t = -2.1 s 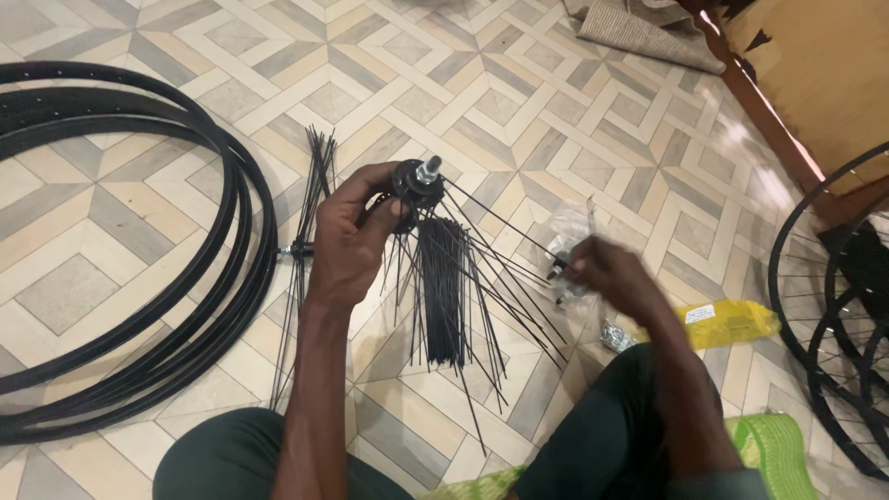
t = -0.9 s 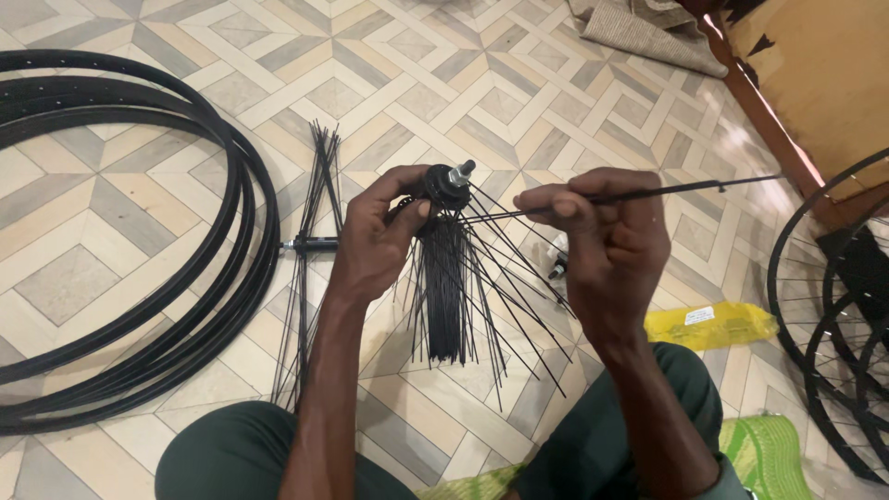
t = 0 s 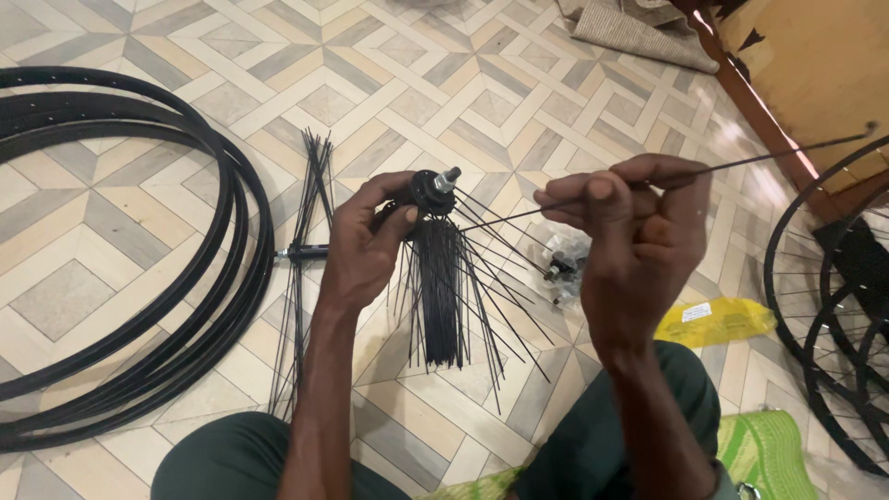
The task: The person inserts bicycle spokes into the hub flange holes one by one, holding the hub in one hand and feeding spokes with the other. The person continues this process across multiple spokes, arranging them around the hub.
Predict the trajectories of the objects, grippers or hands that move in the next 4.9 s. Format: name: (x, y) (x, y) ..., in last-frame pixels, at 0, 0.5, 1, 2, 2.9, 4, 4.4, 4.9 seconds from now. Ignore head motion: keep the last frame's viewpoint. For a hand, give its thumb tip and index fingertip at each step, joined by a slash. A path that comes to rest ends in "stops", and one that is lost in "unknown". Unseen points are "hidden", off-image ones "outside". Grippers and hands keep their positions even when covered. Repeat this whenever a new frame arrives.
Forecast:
black bicycle hub with spokes: (431, 196) (437, 197) (435, 195) (467, 249) (495, 271) (384, 268) (404, 260) (415, 259)
small bunch of black spokes: (667, 179) (593, 209) (581, 214) hidden hidden hidden hidden hidden
small bunch of black spokes: hidden hidden hidden hidden hidden (490, 322) (508, 302) (520, 300)
left hand: (416, 212)/(423, 179) (422, 214)/(430, 182) (424, 211)/(431, 182) (462, 253)/(486, 228) (507, 275)/(515, 242) (349, 190)/(369, 196) (337, 185)/(357, 194) (345, 182)/(363, 197)
right hand: (610, 174)/(623, 169) (532, 208)/(548, 201) (526, 211)/(538, 206) (469, 260)/(451, 281) (469, 263)/(463, 261) (480, 300)/(486, 284) (501, 270)/(501, 276) (504, 305)/(504, 290)

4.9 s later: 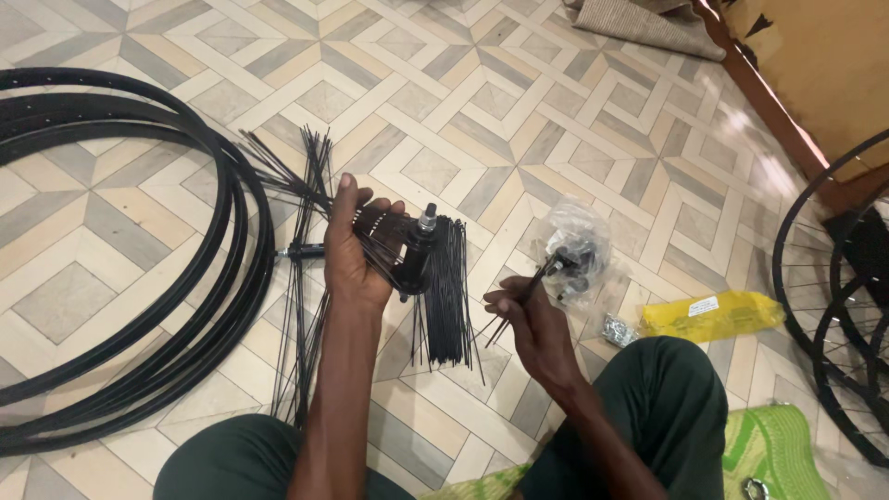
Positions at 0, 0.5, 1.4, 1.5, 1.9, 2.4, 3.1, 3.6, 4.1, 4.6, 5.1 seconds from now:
black bicycle hub with spokes: (417, 256) (408, 263) (417, 244) (416, 242) (415, 240) (418, 235) (420, 235) (421, 234) (421, 233) (423, 234) (425, 239)
small bunch of black spokes: (524, 296) (563, 237) (533, 217) (595, 191) (584, 192) (573, 198) (580, 201) (545, 219) (578, 205) (515, 228) (673, 164)
left hand: (345, 180)/(364, 194) (336, 172)/(363, 183) (334, 170)/(353, 176) (329, 172)/(346, 176) (328, 171)/(343, 176) (333, 177)/(342, 183) (339, 179)/(344, 186) (337, 191)/(341, 183) (341, 191)/(339, 184) (343, 190)/(343, 183) (348, 186)/(353, 181)
right hand: (508, 301)/(507, 286) (526, 255)/(518, 242) (518, 246)/(517, 237) (532, 216)/(535, 198) (540, 209)/(548, 196) (530, 224)/(533, 214) (531, 220)/(533, 207) (514, 236)/(514, 236) (528, 218)/(538, 203) (496, 256)/(505, 246) (605, 177)/(624, 155)

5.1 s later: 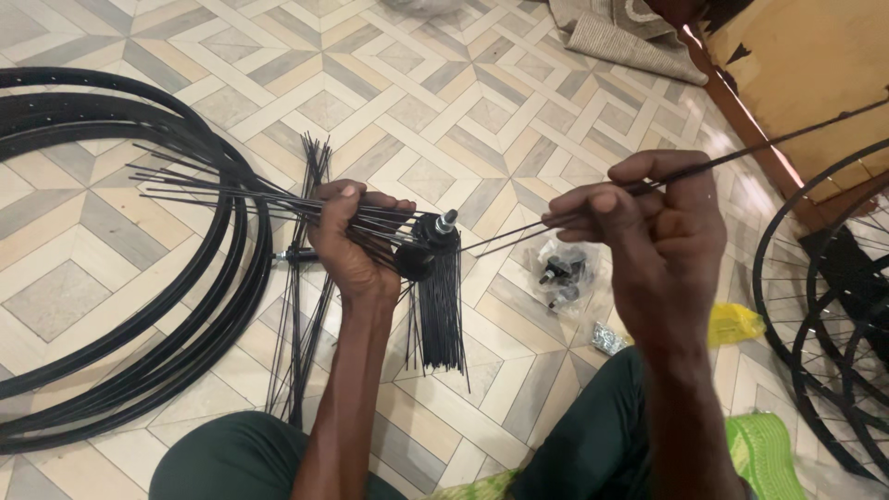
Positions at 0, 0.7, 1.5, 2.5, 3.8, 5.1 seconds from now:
black bicycle hub with spokes: (424, 247) (433, 255) (422, 253) (413, 271) (426, 277) (430, 266)
small bunch of black spokes: (667, 179) (631, 161) hidden hidden hidden hidden
small bunch of black spokes: hidden hidden (459, 306) (649, 186) (619, 149) (601, 153)
left hand: (349, 193)/(354, 189) (365, 193)/(371, 185) (349, 191)/(355, 183) (362, 176)/(382, 182) (383, 183)/(399, 187) (374, 179)/(390, 179)
right hand: (603, 190)/(621, 170) (561, 193)/(575, 173) (449, 305)/(466, 289) (576, 223)/(586, 204) (557, 200)/(561, 174) (532, 210)/(550, 186)

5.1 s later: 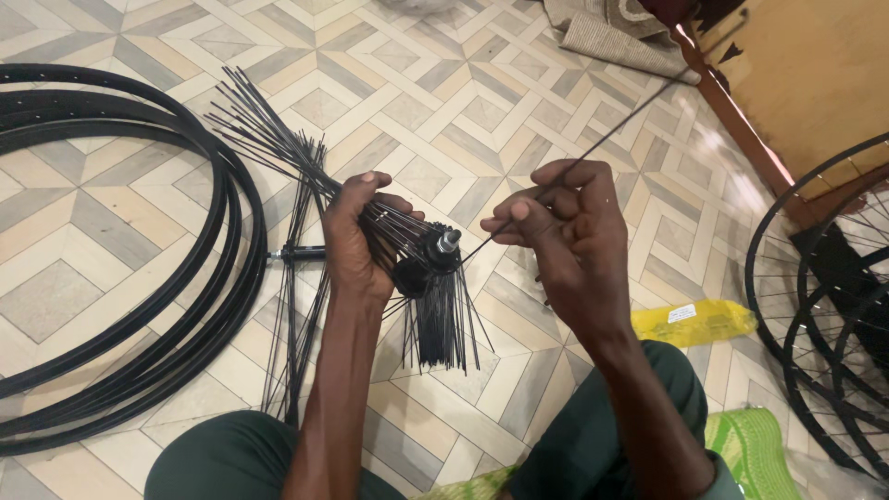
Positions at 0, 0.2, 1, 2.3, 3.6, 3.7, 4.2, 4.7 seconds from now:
black bicycle hub with spokes: (424, 264) (428, 268) (407, 264) (337, 225) (405, 244) stops
small bunch of black spokes: hidden hidden hidden (464, 302) (571, 202) (573, 206) (559, 218) (574, 207)
left hand: (367, 176)/(383, 176) (375, 179)/(389, 177) (359, 171)/(362, 165) (256, 190)/(244, 187) (326, 187)/(330, 179) (327, 187)/(331, 178) (337, 187)/(336, 177) (333, 194)/(332, 182)
right hand: (523, 207)/(541, 182) (511, 209)/(528, 186) (442, 354)/(432, 344) (461, 285)/(460, 290) (517, 222)/(530, 203) (518, 227)/(530, 210) (515, 251)/(512, 234) (521, 228)/(534, 211)

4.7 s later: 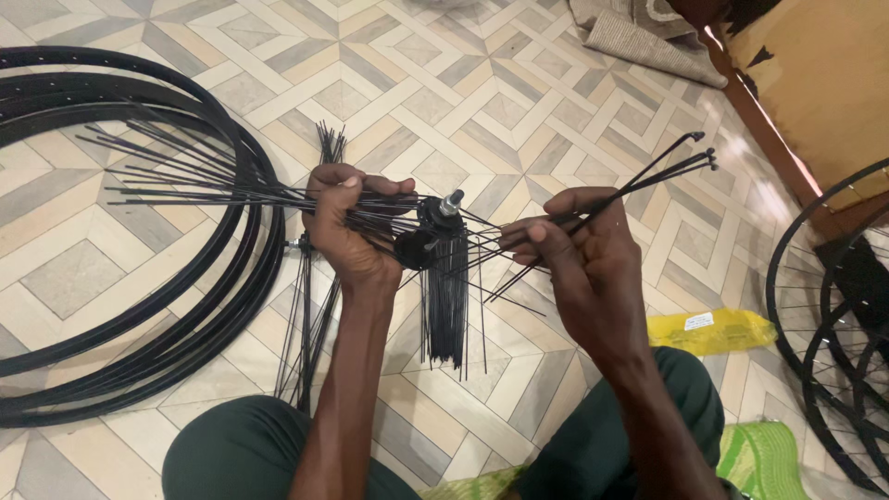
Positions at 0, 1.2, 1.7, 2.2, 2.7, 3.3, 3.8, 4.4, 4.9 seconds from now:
black bicycle hub with spokes: (425, 233) (427, 239) (430, 241) (438, 247) (443, 245) (447, 249) (437, 254) (447, 265) (447, 261)
small bunch of black spokes: (594, 208) (676, 187) (663, 189) (641, 169) (645, 166) (558, 185) (640, 174) (638, 154) (580, 186)
left hand: (352, 185)/(351, 173) (358, 182)/(359, 171) (360, 185)/(363, 175) (382, 185)/(385, 176) (389, 196)/(391, 185) (399, 195)/(404, 187) (371, 173)/(386, 165) (395, 176)/(410, 167) (390, 178)/(407, 169)
right hand: (540, 227)/(553, 210) (613, 192)/(627, 178) (617, 188)/(622, 179) (607, 168)/(610, 161) (612, 161)/(614, 158) (533, 211)/(528, 201) (606, 181)/(597, 173) (588, 167)/(593, 154) (541, 204)/(557, 195)

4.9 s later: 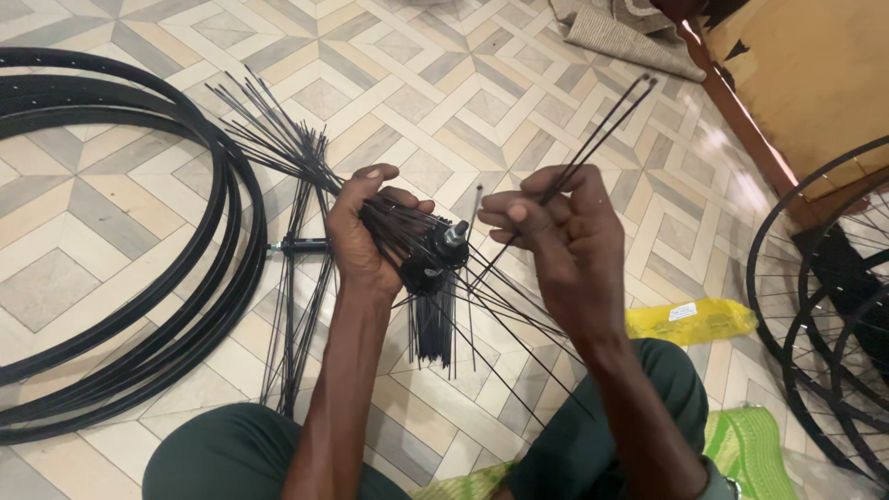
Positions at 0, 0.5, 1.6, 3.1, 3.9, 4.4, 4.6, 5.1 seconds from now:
black bicycle hub with spokes: (433, 260) (434, 258) (432, 253) (423, 252) (413, 246) (411, 245) (413, 247) (425, 260)
small bunch of black spokes: (563, 181) (587, 207) (552, 226) hidden hidden hidden hidden hidden
single black spoke: hidden hidden hidden hidden (526, 298) (624, 194) (625, 178) (487, 228)
left hand: (372, 177)/(390, 168) (371, 176)/(387, 169) (365, 178)/(380, 165) (356, 179)/(368, 156) (342, 180)/(352, 156) (343, 181)/(350, 158) (347, 182)/(354, 159) (369, 187)/(378, 165)
right hand: (524, 199)/(539, 190) (534, 212)/(560, 205) (514, 243)/(522, 234) (515, 228)/(506, 233) (525, 299)/(535, 278) (610, 193)/(620, 185) (588, 184)/(604, 174) (504, 224)/(495, 194)

